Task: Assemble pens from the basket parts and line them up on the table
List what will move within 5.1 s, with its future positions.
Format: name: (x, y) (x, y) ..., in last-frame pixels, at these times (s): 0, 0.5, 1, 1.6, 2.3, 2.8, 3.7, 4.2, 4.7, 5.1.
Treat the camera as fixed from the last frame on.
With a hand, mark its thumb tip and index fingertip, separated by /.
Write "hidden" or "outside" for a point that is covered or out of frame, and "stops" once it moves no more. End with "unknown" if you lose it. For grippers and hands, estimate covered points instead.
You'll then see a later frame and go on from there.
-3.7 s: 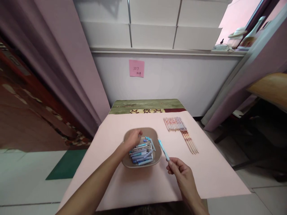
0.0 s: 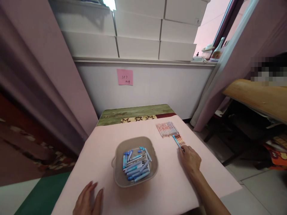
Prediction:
left hand: (101, 192)/(97, 185) (100, 191)/(96, 185) (102, 190)/(99, 183) (106, 191)/(105, 187) (106, 193)/(105, 187) (101, 190)/(101, 185) (109, 160)/(110, 157) (114, 158)/(115, 155) (131, 153)/(130, 152) (110, 155)/(110, 153)
right hand: (181, 149)/(182, 149) (174, 159)/(173, 162) (174, 159)/(173, 163) (176, 160)/(175, 163) (174, 160)/(173, 162) (168, 144)/(168, 144) (147, 162)/(145, 164) (138, 155)/(139, 150) (138, 148)/(140, 148) (145, 151)/(146, 151)

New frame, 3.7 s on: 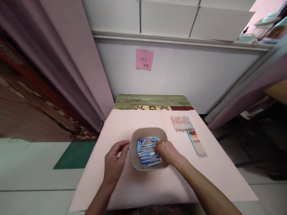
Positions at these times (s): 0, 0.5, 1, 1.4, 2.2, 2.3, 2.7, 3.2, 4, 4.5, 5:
blue pen grip section: hidden hidden hidden hidden hidden hidden (149, 141) (141, 144) (130, 146) stops
left hand: (128, 147)/(128, 143) (133, 146)/(133, 143) (150, 144)/(147, 142) (130, 142)/(128, 139) (127, 148)/(126, 146) (127, 149)/(126, 147) (143, 148)/(144, 141) (144, 148)/(143, 145) (134, 148)/(133, 145) stops
right hand: (160, 152)/(157, 153) (155, 146)/(155, 141) (157, 141)/(157, 140) (161, 143)/(161, 143) (152, 144)/(151, 145) (152, 145)/(151, 145) (149, 143)/(149, 141) (161, 136)/(159, 135) (157, 140)/(156, 142) (147, 145)/(148, 140) (153, 144)/(152, 144)

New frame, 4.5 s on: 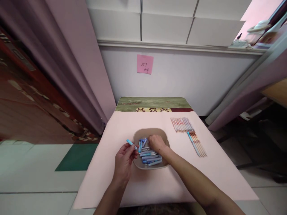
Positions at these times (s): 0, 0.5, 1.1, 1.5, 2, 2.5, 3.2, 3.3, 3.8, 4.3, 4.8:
blue pen grip section: (132, 145) (131, 145) (132, 146) (131, 146) (142, 144) (133, 150) (130, 155) (130, 156) (140, 153) (147, 147) (149, 147)
left hand: (135, 145)/(134, 144) (134, 145)/(134, 144) (135, 147)/(135, 145) (134, 146)/(134, 144) (145, 146)/(144, 144) (135, 152)/(135, 149) (135, 157)/(133, 155) (134, 159)/(132, 156) (144, 155)/(143, 153) (150, 148)/(149, 148) (152, 148)/(151, 148)
right hand: (148, 145)/(149, 140) (154, 144)/(153, 145) (150, 146)/(149, 146) (146, 147)/(145, 148) (156, 144)/(155, 146) (156, 153)/(153, 154) (148, 158)/(148, 160) (149, 159)/(149, 159) (157, 153)/(156, 152) (155, 152)/(154, 151) (156, 150)/(156, 151)

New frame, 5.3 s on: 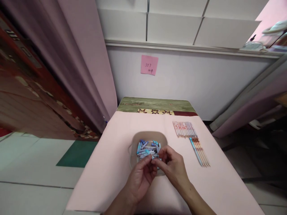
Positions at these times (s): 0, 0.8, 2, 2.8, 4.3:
blue pen grip section: (150, 154) (125, 147) (133, 149) stops
left hand: (152, 156)/(153, 156) (127, 149)/(127, 148) (135, 150)/(137, 151) stops
right hand: (154, 160)/(159, 158) (149, 157)/(145, 153) unknown

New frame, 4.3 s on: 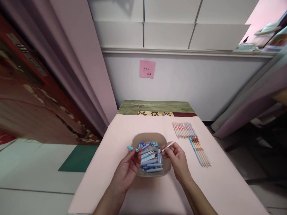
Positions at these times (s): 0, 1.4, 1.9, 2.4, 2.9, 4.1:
blue pen grip section: (133, 149) (142, 158) (139, 156) (129, 151) (129, 150) (148, 155)
white pen refill: (167, 147) (166, 169) (173, 167) (144, 162) (144, 162) hidden
left hand: (136, 151)/(136, 150) (141, 160)/(143, 155) (138, 158)/(140, 153) (130, 154)/(131, 150) (131, 153)/(132, 150) (148, 156)/(149, 155)
right hand: (165, 147)/(166, 148) (163, 169)/(162, 163) (171, 166)/(166, 161) (154, 154)/(151, 153) (142, 147)/(143, 142) (156, 157)/(153, 159)

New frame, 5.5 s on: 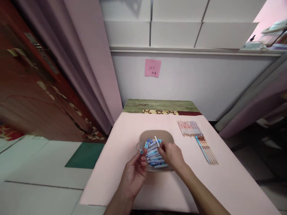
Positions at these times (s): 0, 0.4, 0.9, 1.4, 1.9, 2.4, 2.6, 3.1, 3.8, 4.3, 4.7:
blue pen grip section: (141, 152) (146, 150) (151, 153) (150, 153) (147, 154) (125, 146) (125, 146) (126, 148) (128, 148) (132, 148) (134, 147)
white pen refill: (157, 142) (158, 156) (161, 159) (162, 159) (158, 161) (138, 148) (137, 148) (138, 150) (140, 150) (145, 151) (147, 148)
pale blue pen barrel: hidden hidden hidden hidden hidden hidden hidden hidden (159, 148) (169, 152) (171, 153)
left hand: (141, 153)/(142, 150) (147, 152)/(149, 149) (157, 156)/(157, 154) (157, 157)/(158, 154) (153, 159)/(153, 155) (128, 149)/(128, 145) (128, 149)/(128, 145) (129, 151)/(129, 147) (132, 150)/(131, 146) (136, 151)/(134, 146) (138, 149)/(138, 145)
right hand: (160, 148)/(161, 150) (168, 161)/(164, 159) (169, 162)/(165, 158) (169, 164)/(168, 166) (162, 164)/(162, 164) (177, 145)/(174, 146) (166, 150)/(165, 151) (167, 148)/(165, 149) (161, 154)/(160, 153) (170, 155)/(168, 151) (174, 155)/(175, 150)

